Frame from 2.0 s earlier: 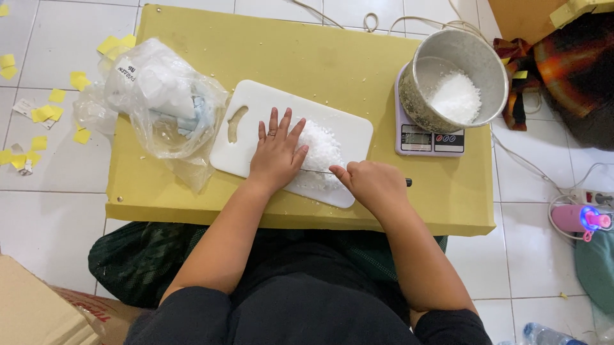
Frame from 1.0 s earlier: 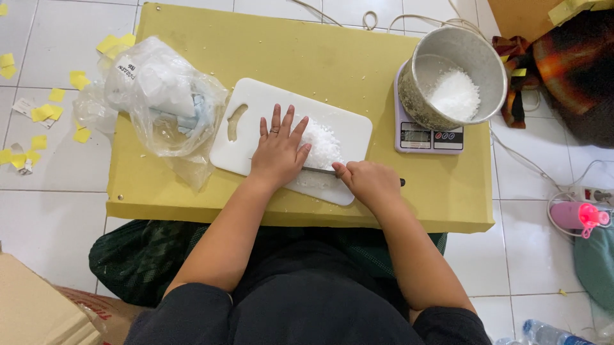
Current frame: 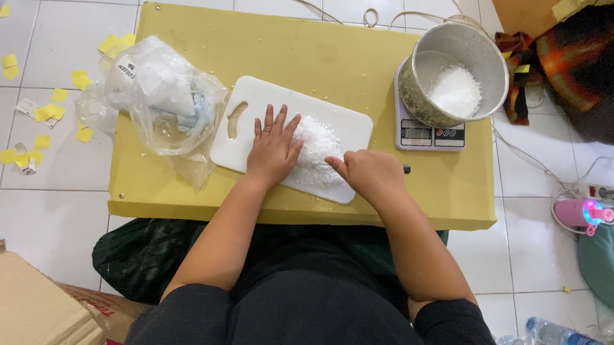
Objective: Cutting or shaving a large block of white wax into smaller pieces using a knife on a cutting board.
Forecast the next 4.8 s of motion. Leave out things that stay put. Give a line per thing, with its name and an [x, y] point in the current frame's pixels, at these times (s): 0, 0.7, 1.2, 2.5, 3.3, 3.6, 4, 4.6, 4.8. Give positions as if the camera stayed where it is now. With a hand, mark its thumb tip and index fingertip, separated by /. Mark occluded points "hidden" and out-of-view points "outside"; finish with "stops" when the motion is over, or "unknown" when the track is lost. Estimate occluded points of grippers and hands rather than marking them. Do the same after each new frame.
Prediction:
kitchen knife with red and black handle: [326, 166] [324, 169] [322, 170] [328, 162] [324, 170] [324, 168] [328, 163] [331, 146] [356, 143]
left hand: [301, 140]/[299, 117] [306, 139]/[305, 118] [305, 140]/[304, 119] [308, 133]/[303, 111] [309, 137]/[308, 114] [309, 135]/[306, 113] [293, 136]/[284, 115] [317, 158]/[311, 141] [304, 147]/[304, 134]
right hand: [329, 158]/[355, 174] [331, 161]/[351, 182] [331, 165]/[350, 182] [335, 150]/[357, 175] [333, 165]/[354, 183] [333, 160]/[351, 179] [341, 150]/[347, 175] [346, 162]/[346, 164] [368, 164]/[371, 155]

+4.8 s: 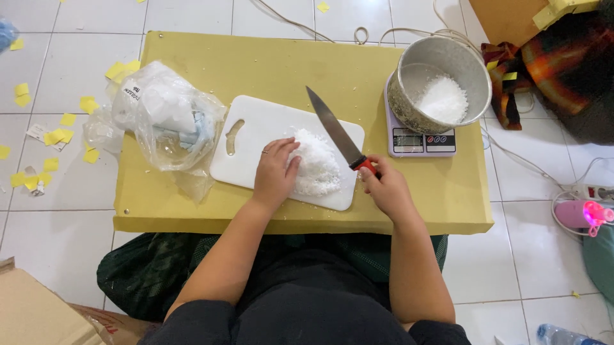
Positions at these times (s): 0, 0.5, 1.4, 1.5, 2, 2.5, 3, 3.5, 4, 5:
kitchen knife with red and black handle: [349, 150] [348, 165] [346, 174] [342, 171] [362, 162] [353, 163] [355, 161] [360, 165] stops
pile of white wax shavings: [313, 166] [315, 167] [310, 156] [309, 151] [323, 155] stops
left hand: [299, 157]/[299, 144] [298, 152]/[307, 137] [240, 139]/[253, 138] [241, 139]/[255, 139] [293, 146]/[282, 133] [301, 147]/[287, 132] [296, 154]/[291, 140] [293, 152]/[289, 141] [294, 150]/[288, 139] [297, 157]/[293, 148]
right hand: [362, 170]/[364, 162] [363, 182]/[360, 166] [369, 179]/[361, 171] [365, 173]/[358, 165] [375, 185]/[374, 168] [372, 189]/[368, 166] [376, 186]/[369, 165] [378, 192]/[373, 169] [377, 195]/[372, 172] [375, 195]/[370, 173]

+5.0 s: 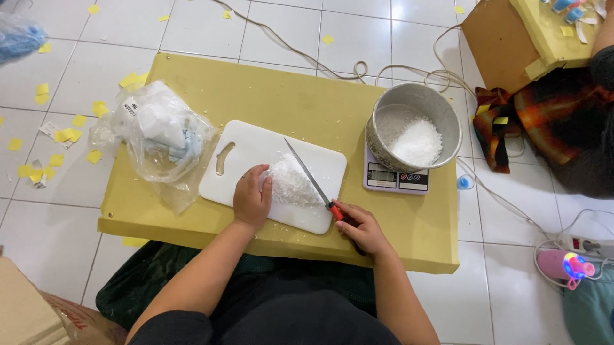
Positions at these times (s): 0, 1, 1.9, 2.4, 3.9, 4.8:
kitchen knife with red and black handle: [322, 196] [329, 192] [310, 197] [309, 198] [305, 190] [303, 186]
left hand: [268, 179]/[266, 170] [255, 169]/[249, 165] [288, 167]/[284, 153] [287, 167]/[283, 154] [283, 158]/[279, 147] [281, 153]/[276, 142]
right hand: [335, 224]/[333, 202] [340, 219]/[340, 200] [316, 190]/[336, 204] [316, 188]/[334, 206] [312, 179]/[325, 197] [310, 174]/[324, 190]

